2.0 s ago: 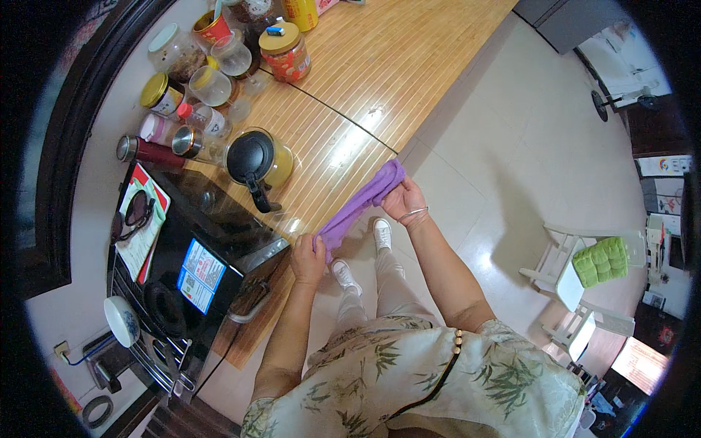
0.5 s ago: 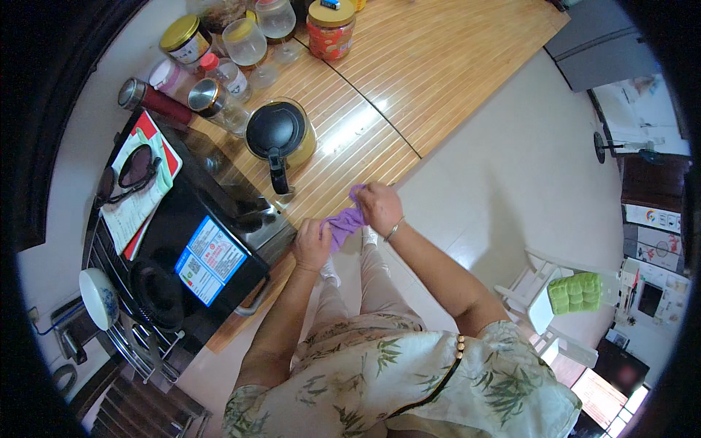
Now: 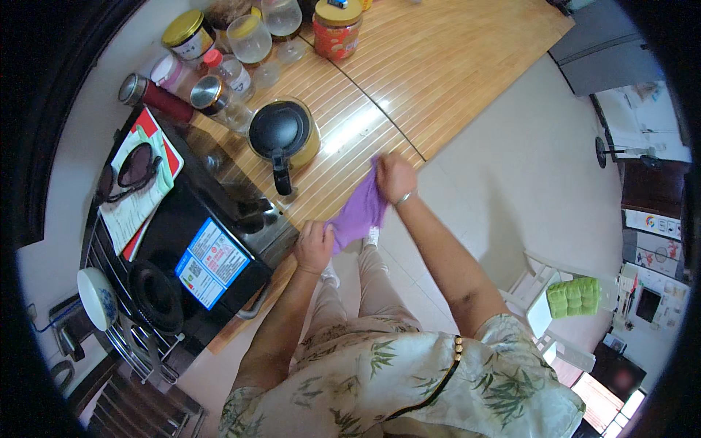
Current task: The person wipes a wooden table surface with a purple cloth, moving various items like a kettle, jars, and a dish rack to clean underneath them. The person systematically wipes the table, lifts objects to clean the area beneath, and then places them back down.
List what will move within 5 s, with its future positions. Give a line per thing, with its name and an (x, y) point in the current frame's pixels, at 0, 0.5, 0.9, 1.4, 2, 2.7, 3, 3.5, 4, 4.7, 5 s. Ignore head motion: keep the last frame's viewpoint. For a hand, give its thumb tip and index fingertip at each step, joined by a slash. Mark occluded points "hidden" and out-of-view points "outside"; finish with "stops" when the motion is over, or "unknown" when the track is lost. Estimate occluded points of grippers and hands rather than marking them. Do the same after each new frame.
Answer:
purple cloth: (359, 211) (360, 206) (356, 200) (350, 216) (359, 192) (359, 195) (356, 200) stops
left hand: (329, 227)/(324, 225) (332, 229)/(326, 225) (332, 210)/(326, 208) stops
right hand: (374, 170)/(378, 172) (374, 167)/(375, 167) (368, 167)/(367, 164) (365, 188)/(362, 184) (365, 138)/(365, 136) (370, 154)/(368, 151) (373, 169)/(367, 165) (352, 170)/(351, 169) (341, 156)/(339, 153) (362, 166)/(359, 162) (355, 169)/(353, 166)

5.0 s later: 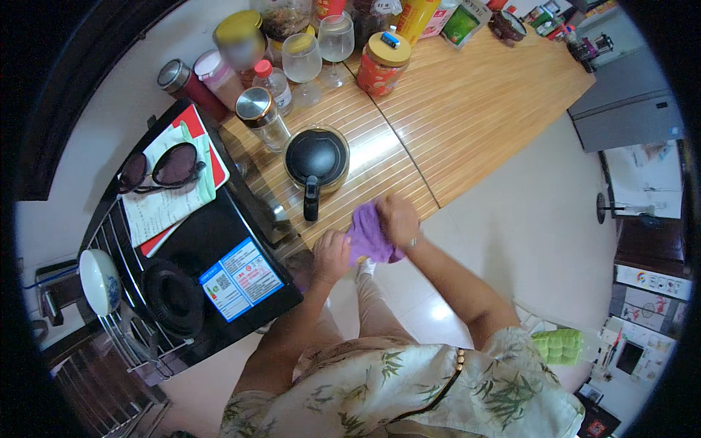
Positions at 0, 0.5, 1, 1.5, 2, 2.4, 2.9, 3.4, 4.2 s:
purple cloth: (370, 234) (367, 245) (371, 226) (370, 220) (385, 217) (388, 213) (390, 212) (390, 210) (388, 205)
right hand: (378, 204)/(376, 200) (375, 216)/(374, 213) (376, 193)/(373, 190) (367, 170)/(364, 168) (399, 164)/(397, 162) (407, 161)/(405, 159) (412, 159)/(410, 156) (409, 158)/(410, 158) (400, 149)/(399, 148)

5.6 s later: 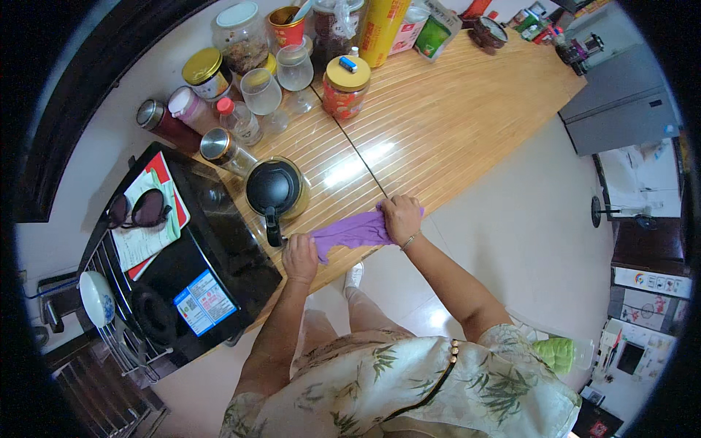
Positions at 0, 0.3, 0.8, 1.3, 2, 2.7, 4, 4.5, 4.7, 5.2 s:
purple cloth: (353, 231) (360, 224) (370, 230) (361, 222) (356, 192) (363, 225) (356, 202) (356, 198) (366, 212) (358, 232)
left hand: (313, 239)/(309, 236) (313, 245)/(310, 242) (312, 262)/(309, 258) (347, 233)/(341, 215) (384, 215)/(369, 191) (380, 253)/(367, 223) (383, 227)/(357, 194) (386, 223)/(360, 191) (388, 238)/(365, 206) (368, 248)/(345, 221)
right hand: (384, 205)/(381, 202) (397, 195)/(395, 189) (417, 207)/(410, 199) (402, 212)/(407, 196) (391, 220)/(392, 203) (399, 231)/(397, 218) (395, 224)/(395, 212) (402, 211)/(400, 201) (410, 210)/(408, 200) (392, 225)/(388, 216)

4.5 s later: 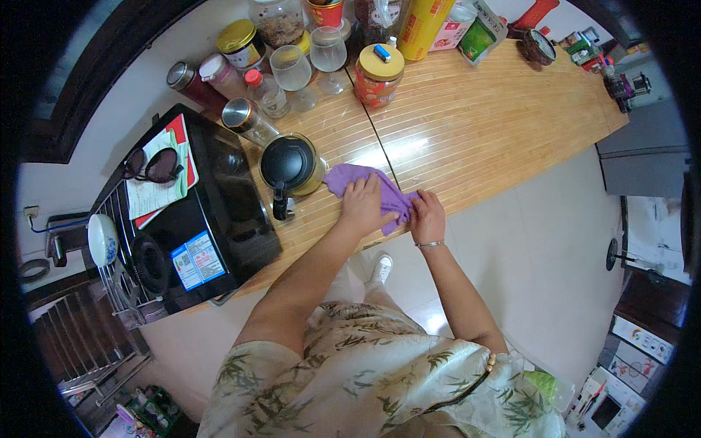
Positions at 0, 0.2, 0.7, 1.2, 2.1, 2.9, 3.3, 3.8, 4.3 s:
purple cloth: (370, 188) (378, 204) (366, 222) (354, 210) (362, 203) (365, 142) (374, 186) (378, 172) (391, 138)
left hand: (395, 219)/(376, 183) (394, 234)/(377, 198) (372, 240)/(355, 210) (378, 232)/(358, 200) (384, 219)/(363, 192) (380, 135)/(366, 114) (393, 201)/(373, 174) (399, 185)/(385, 160) (413, 141)/(404, 116)
right hand: (413, 210)/(414, 200) (422, 211)/(422, 200) (401, 222)/(398, 212) (402, 223)/(398, 214) (409, 213)/(408, 204) (388, 163)/(385, 156) (410, 214)/(405, 204) (416, 204)/(412, 197) (421, 164)/(419, 155)

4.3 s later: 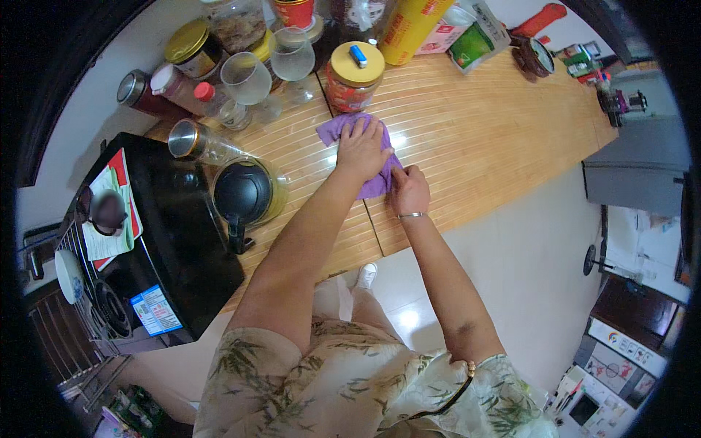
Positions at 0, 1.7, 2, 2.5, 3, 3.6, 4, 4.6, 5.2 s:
purple cloth: (363, 151) (360, 240) (371, 237) (352, 232) (348, 229) (354, 236) stops
left hand: (387, 155)/(379, 127) (381, 262)/(365, 233) (366, 247)/(359, 230) (338, 224)/(336, 218) (355, 245)/(342, 219) (358, 254)/(346, 231) stops
right hand: (395, 181)/(393, 171) (405, 238)/(400, 230) (418, 232)/(412, 224) (373, 223)/(368, 209) (378, 231)/(371, 216) (390, 247)/(383, 231) (387, 244)/(383, 230) (375, 209)/(373, 196) (382, 228)/(379, 216)

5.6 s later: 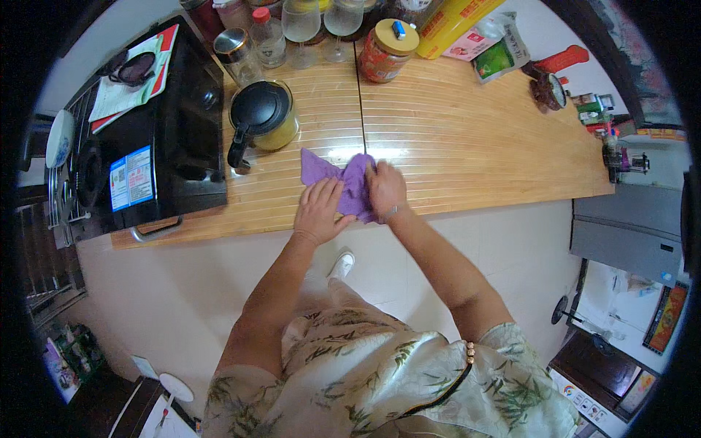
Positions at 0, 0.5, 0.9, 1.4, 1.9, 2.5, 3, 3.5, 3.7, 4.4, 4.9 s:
purple cloth: (349, 184) (357, 191) (354, 201) (336, 203) (345, 199) (354, 181) (356, 210) (358, 214) (353, 222) (355, 219) (381, 201)
left hand: (351, 216)/(341, 183) (332, 190)/(331, 178) (320, 206)/(322, 194) (337, 229)/(334, 209) (351, 196)/(346, 171) (363, 193)/(361, 163) (355, 227)/(362, 206) (356, 229)/(363, 208) (351, 233)/(357, 212) (348, 229)/(356, 207) (376, 202)/(364, 177)
right hand: (371, 175)/(371, 164) (389, 184)/(393, 176) (394, 220)/(392, 207) (371, 231)/(370, 217) (365, 229)/(367, 222) (363, 220)/(365, 216) (374, 242)/(375, 237) (374, 242)/(375, 236) (366, 253)/(366, 245) (372, 246)/(374, 240) (420, 201)/(424, 190)

